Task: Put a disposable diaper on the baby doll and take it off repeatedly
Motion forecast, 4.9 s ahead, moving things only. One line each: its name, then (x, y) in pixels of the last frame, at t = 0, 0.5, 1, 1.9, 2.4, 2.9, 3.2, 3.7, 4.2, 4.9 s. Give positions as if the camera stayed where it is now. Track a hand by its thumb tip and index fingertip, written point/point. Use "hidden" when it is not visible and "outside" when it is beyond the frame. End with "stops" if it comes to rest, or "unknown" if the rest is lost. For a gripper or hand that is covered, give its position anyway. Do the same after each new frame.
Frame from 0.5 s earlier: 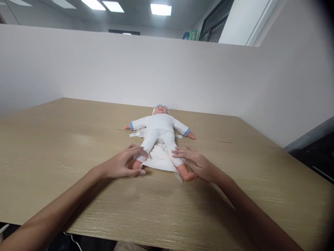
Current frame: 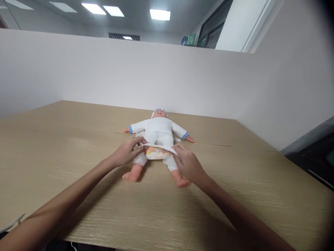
white disposable diaper: (158, 151) (159, 134) (158, 137) (157, 147) (157, 147) (158, 152) stops
left hand: (147, 146)/(146, 149) (155, 120)/(151, 125) (155, 122)/(153, 127) (151, 130)/(151, 136) (151, 130)/(145, 137) (176, 135)/(173, 134) (176, 145)/(172, 141) (176, 151)/(173, 141) stops

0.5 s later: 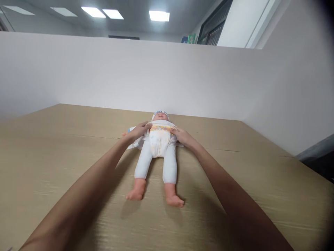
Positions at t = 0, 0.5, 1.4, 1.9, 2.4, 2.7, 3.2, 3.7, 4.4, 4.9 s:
white disposable diaper: (160, 140) (159, 143) (158, 156) (158, 155) (159, 161) (156, 163) stops
left hand: (155, 124)/(151, 130) (155, 126)/(153, 132) (150, 136)/(151, 142) (150, 136)/(144, 144) (179, 143)/(176, 141) (180, 153)/(175, 148) (179, 159)/(175, 148) (178, 159)/(176, 147) stops

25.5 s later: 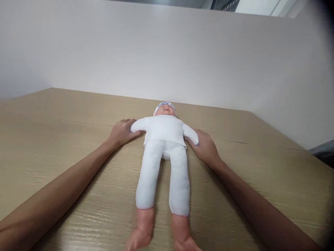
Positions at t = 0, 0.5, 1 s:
baby doll in white clothes: (165, 141) (166, 131) (166, 130)
left hand: (143, 131)/(137, 124) (146, 124)/(139, 117) (142, 125)/(136, 118)
right hand: (186, 137)/(189, 135) (184, 128)/(188, 125) (186, 129)/(193, 120)

